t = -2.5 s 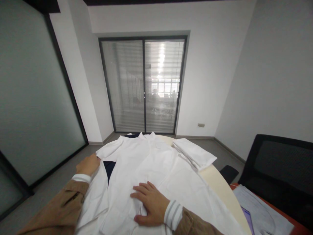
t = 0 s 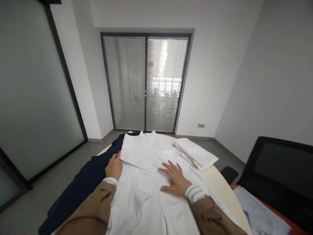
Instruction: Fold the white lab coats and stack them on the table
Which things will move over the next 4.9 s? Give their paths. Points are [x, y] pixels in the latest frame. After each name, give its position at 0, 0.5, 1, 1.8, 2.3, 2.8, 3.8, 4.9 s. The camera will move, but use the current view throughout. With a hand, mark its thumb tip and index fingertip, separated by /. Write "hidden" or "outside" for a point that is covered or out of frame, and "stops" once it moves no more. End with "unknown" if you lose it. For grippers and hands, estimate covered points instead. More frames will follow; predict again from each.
white lab coat: [154, 184] [152, 187] [155, 183] [156, 185] [153, 186] [155, 181] [153, 176] [151, 179]
left hand: [119, 159]/[121, 152] [117, 160]/[118, 159] [121, 156]/[120, 158] [118, 157]/[119, 158] [147, 161]/[145, 157] [153, 167]/[151, 161] [153, 165]/[151, 159] [147, 169]/[146, 160]
right hand: [163, 188]/[160, 169] [160, 202]/[157, 176] [118, 216]/[116, 201] outside/[124, 209] outside [166, 152]/[165, 153] [166, 139]/[165, 139] [174, 153]/[175, 153]

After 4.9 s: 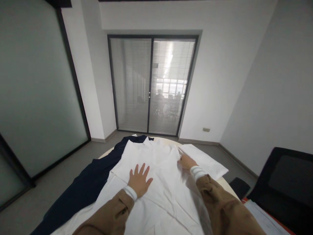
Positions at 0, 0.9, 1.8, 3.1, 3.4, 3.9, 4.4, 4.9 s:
white lab coat: [154, 189] [151, 190] [152, 191] [155, 195] [156, 197] stops
left hand: [150, 178]/[148, 167] [114, 153]/[113, 154] [113, 156]/[111, 159] [152, 187]/[154, 174] [153, 189]/[154, 174] [155, 195]/[160, 184] [152, 192]/[157, 181] [153, 197]/[160, 186]
right hand: [179, 161]/[180, 161] [180, 168]/[180, 169] [189, 170]/[186, 166] [166, 169]/[167, 165] [164, 182]/[163, 171] [159, 181]/[159, 171] [163, 181]/[162, 171] [168, 176]/[168, 177]

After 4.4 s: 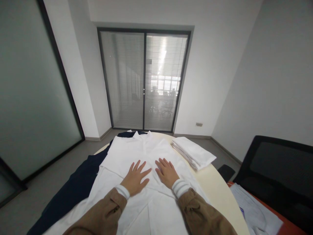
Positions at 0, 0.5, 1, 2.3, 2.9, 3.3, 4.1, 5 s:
left hand: [148, 180]/[152, 170] [148, 184]/[155, 175] [144, 174]/[144, 164] [118, 159]/[111, 151] [113, 155]/[113, 151] unknown
right hand: [157, 170]/[157, 161] [162, 165]/[162, 167] [151, 178]/[153, 165] [139, 171]/[140, 161] [139, 172]/[139, 162] unknown

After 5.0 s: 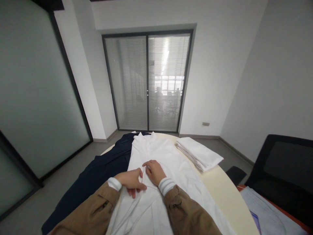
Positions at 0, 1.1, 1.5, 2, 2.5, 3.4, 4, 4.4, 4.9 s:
left hand: [145, 188]/[144, 177] [147, 210]/[146, 207] [152, 208]/[153, 208] [146, 182]/[147, 181] [137, 170]/[134, 163] [135, 173]/[138, 167] [135, 176]/[137, 166] [136, 176]/[137, 166] [137, 179]/[138, 167]
right hand: [148, 169]/[143, 167] [149, 166]/[144, 165] [149, 167]/[144, 164] [148, 165]/[145, 161] [146, 165]/[148, 158] [152, 220]/[129, 213] [156, 202]/[155, 201] [164, 222]/[159, 230] outside/[148, 230]

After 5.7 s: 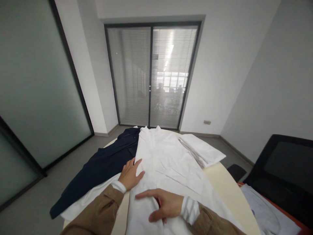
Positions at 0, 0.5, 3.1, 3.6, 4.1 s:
left hand: [142, 172]/[141, 160] [151, 189]/[156, 170] [160, 195]/[167, 178] [161, 199]/[164, 174] [161, 200]/[164, 175]
right hand: [149, 231]/[137, 198] [159, 233]/[146, 228] unknown

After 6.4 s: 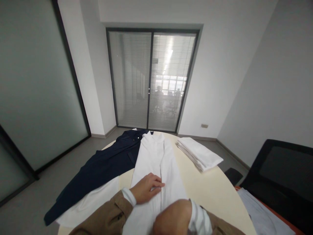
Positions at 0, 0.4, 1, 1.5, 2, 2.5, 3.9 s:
left hand: [161, 190]/[166, 187] [161, 188]/[165, 189] [161, 191]/[166, 189] [160, 188]/[162, 190] [159, 197]/[162, 195] [154, 168]/[155, 163] [146, 158]/[152, 155]
right hand: outside [166, 158]/[162, 158] [162, 162]/[159, 162] [161, 165]/[157, 163] [160, 169]/[156, 163] [160, 174]/[157, 165] [167, 140]/[167, 139]

